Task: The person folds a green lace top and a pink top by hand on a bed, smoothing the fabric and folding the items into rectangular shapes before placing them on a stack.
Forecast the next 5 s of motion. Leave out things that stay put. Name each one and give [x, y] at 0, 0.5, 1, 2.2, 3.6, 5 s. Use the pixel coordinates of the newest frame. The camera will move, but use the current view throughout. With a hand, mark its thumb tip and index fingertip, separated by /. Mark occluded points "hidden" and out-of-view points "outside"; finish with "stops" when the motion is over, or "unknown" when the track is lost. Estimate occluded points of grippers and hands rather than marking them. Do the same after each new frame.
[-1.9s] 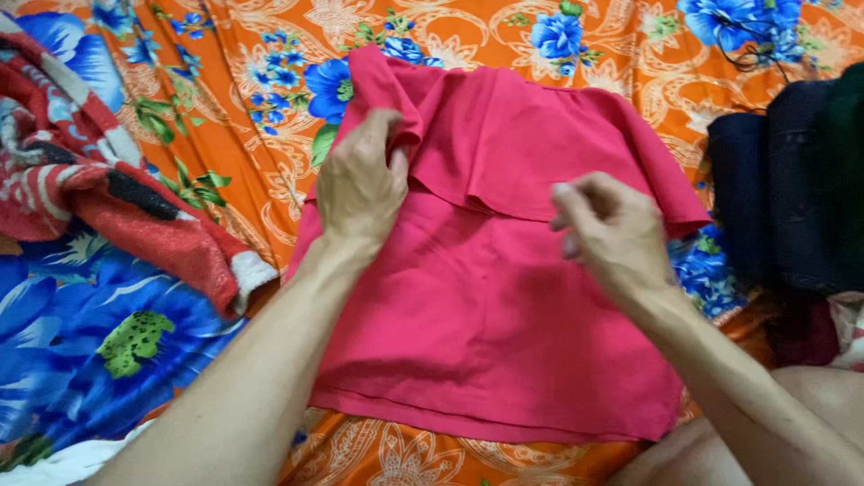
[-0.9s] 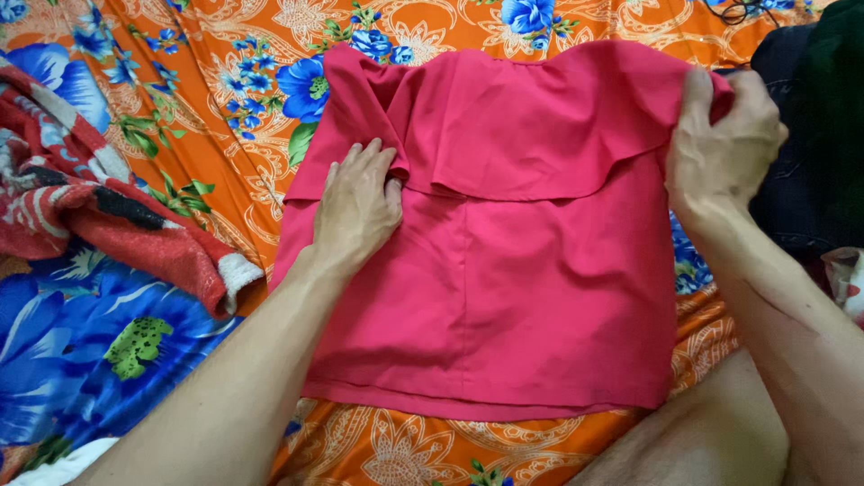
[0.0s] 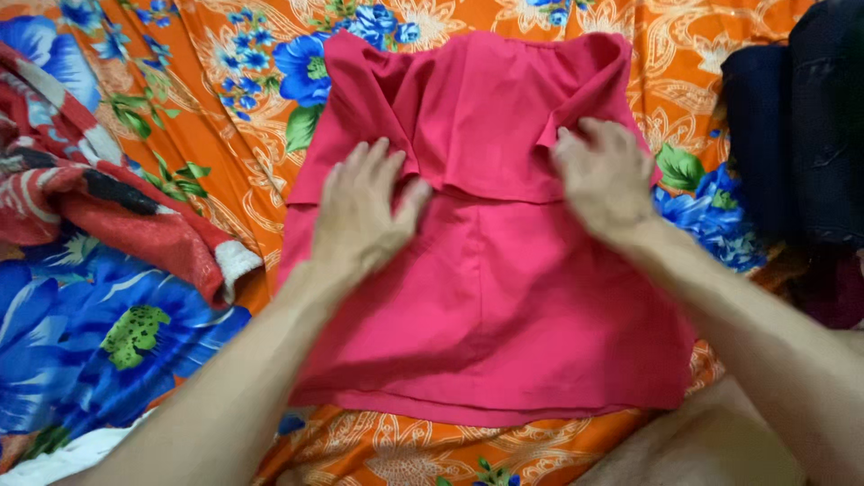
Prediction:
pink ruffled top: [479, 232] [476, 237] [473, 227] [477, 300] [478, 314] [481, 317]
left hand: [417, 192]/[401, 164] [365, 125]/[331, 84] [355, 114]/[346, 90] [338, 299]/[303, 285] [312, 343]/[296, 330] [465, 307]/[419, 238]
right hand: [561, 154]/[567, 138] [590, 114]/[619, 84] [614, 87]/[625, 65] [625, 315]/[688, 254] [622, 375]/[701, 284] [492, 295]/[536, 233]

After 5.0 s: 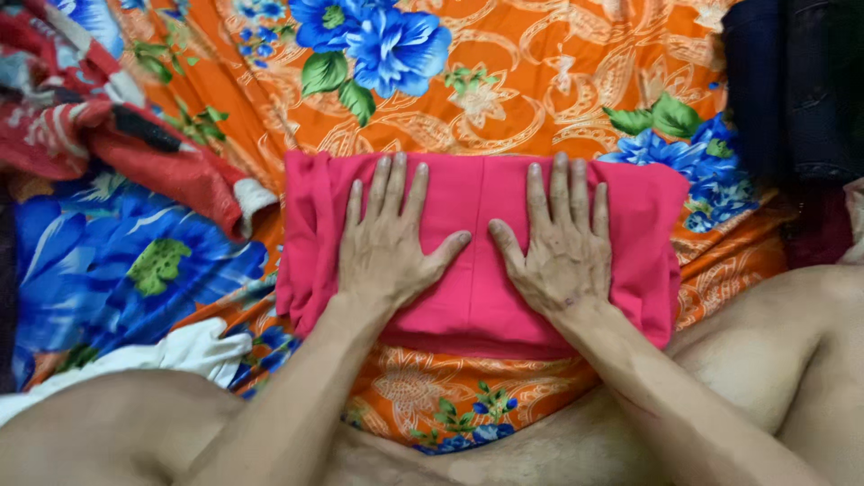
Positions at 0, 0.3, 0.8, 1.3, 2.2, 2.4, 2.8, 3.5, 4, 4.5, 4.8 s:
pink ruffled top: [479, 251] [478, 256] [475, 252] [476, 255] [467, 255] [467, 255] [466, 251] [470, 256] stops
left hand: [465, 241]/[422, 177] [338, 168]/[308, 166] [312, 151]/[316, 166] [305, 153]/[307, 176] [322, 182]/[300, 188] [324, 175]/[312, 175] [318, 163]/[316, 175] [315, 185]/[305, 206] [347, 212]/[314, 193] [572, 336]/[547, 300] [567, 345]/[540, 319]
right hand: [490, 229]/[534, 172] [537, 178]/[578, 137] [545, 194]/[574, 163] [558, 191]/[584, 166] [563, 199]/[599, 170] [564, 198]/[599, 170] [564, 198]/[598, 171] [568, 200]/[615, 166] [642, 203]/[653, 228] [620, 216]/[645, 221] [595, 269]/[644, 260]

